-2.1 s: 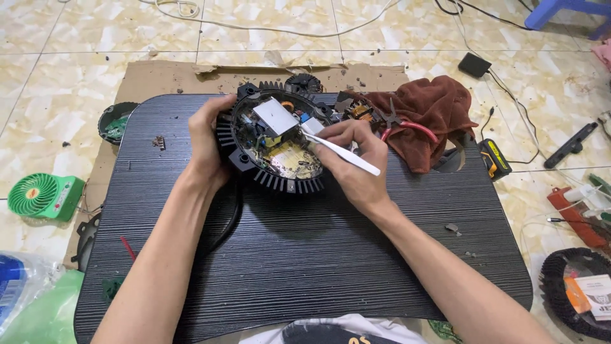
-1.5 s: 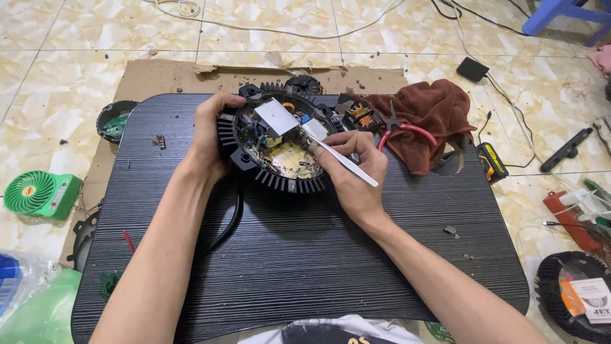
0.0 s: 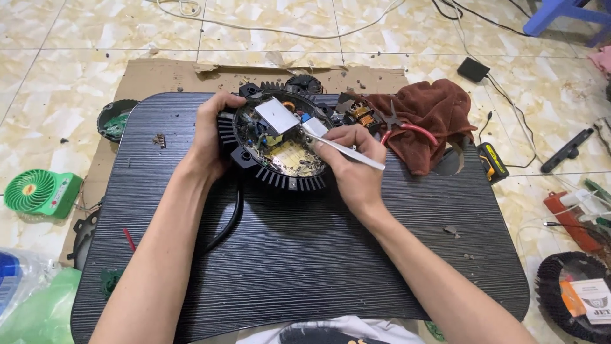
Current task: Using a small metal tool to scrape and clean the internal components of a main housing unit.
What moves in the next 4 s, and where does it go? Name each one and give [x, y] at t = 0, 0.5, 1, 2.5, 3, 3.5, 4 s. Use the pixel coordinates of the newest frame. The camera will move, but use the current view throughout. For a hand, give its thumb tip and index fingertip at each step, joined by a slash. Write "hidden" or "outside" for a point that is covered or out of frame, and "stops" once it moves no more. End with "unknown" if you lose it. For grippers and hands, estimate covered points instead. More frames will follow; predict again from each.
metal tweezers: [347, 151] [346, 137] [331, 111] [350, 152] [345, 146] [343, 143] [329, 110]
right hand: [316, 146]/[329, 151] [317, 134]/[325, 139] [307, 129]/[314, 112] [314, 145]/[327, 142] [320, 145]/[342, 137] [319, 142]/[334, 135] [311, 131]/[316, 117]

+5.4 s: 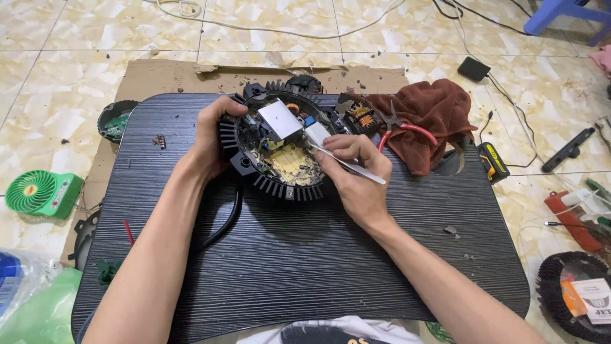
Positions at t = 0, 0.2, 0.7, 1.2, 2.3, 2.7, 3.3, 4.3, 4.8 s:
metal tweezers: [347, 163] [348, 162] [348, 149] [345, 150] [346, 122] [331, 128] [333, 118] [332, 105] [352, 162]
right hand: [313, 152]/[332, 158] [313, 151]/[332, 157] [318, 153]/[329, 144] [315, 150]/[323, 146] [320, 131]/[324, 133] [308, 131]/[314, 134] [309, 131]/[314, 132] [309, 127]/[314, 125] [315, 150]/[325, 151]

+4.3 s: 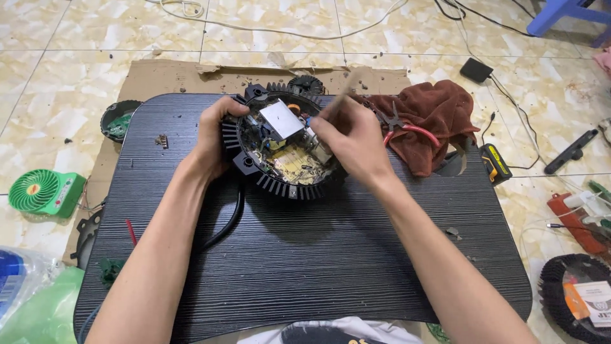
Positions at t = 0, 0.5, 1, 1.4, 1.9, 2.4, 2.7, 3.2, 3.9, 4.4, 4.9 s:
metal tweezers: [334, 105] [354, 162] [350, 164] [348, 140] [341, 116] [357, 132] [353, 134] [336, 105] [348, 141] [350, 166] [340, 108]
right hand: [311, 127]/[317, 125] [317, 150]/[327, 151] [318, 149]/[327, 156] [317, 142]/[324, 143] [315, 133]/[327, 122] [321, 133]/[334, 135] [318, 134]/[332, 136] [315, 125]/[325, 119] [314, 144]/[328, 142] [318, 148]/[334, 162] [313, 138]/[324, 129]

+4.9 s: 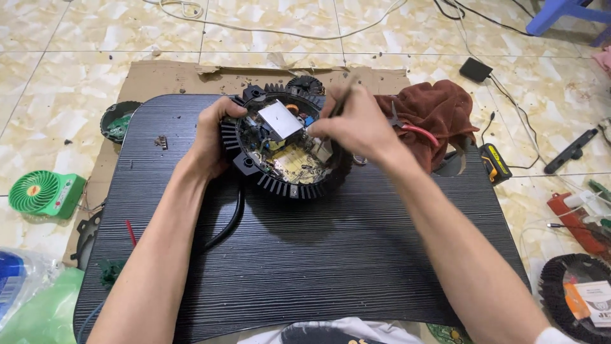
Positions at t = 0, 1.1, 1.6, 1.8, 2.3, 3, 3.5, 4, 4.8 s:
metal tweezers: [338, 107] [349, 166] [330, 102] [340, 110] [350, 164] [344, 130] [349, 158] [319, 99] [346, 115]
right hand: [311, 137]/[322, 128] [315, 147]/[329, 163] [311, 129]/[319, 125] [313, 133]/[322, 128] [315, 148]/[329, 162] [313, 137]/[327, 139] [314, 145]/[329, 155] [308, 124]/[315, 116] [323, 134]/[327, 124]

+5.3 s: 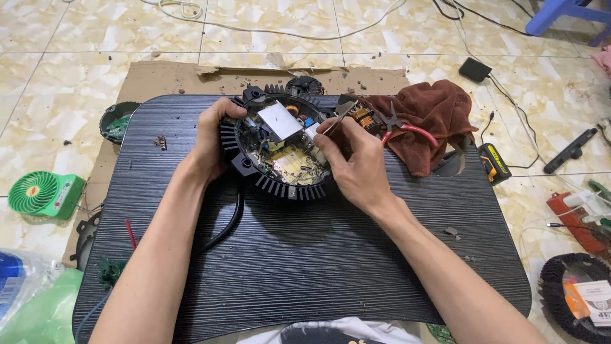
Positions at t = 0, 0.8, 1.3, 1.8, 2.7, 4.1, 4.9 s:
metal tweezers: [335, 122] [294, 98] [348, 153] [346, 166] [346, 151] [345, 156] [324, 100]
right hand: [317, 135]/[317, 133] [296, 121]/[298, 120] [313, 155]/[322, 151] [318, 152]/[327, 162] [318, 149]/[326, 150] [313, 151]/[324, 155] [306, 132]/[313, 124]

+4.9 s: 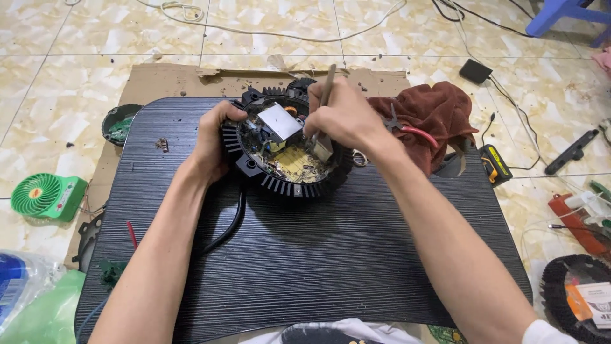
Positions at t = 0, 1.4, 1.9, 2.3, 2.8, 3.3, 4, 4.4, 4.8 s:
metal tweezers: [325, 100] [324, 100] [347, 159] [350, 164] [319, 106] [365, 135] [318, 139] stops
right hand: [307, 132]/[314, 124] [306, 131]/[313, 126] [316, 154]/[329, 156] [315, 151]/[327, 158] [305, 133]/[314, 126] [329, 116]/[328, 123] [313, 151]/[311, 144] stops

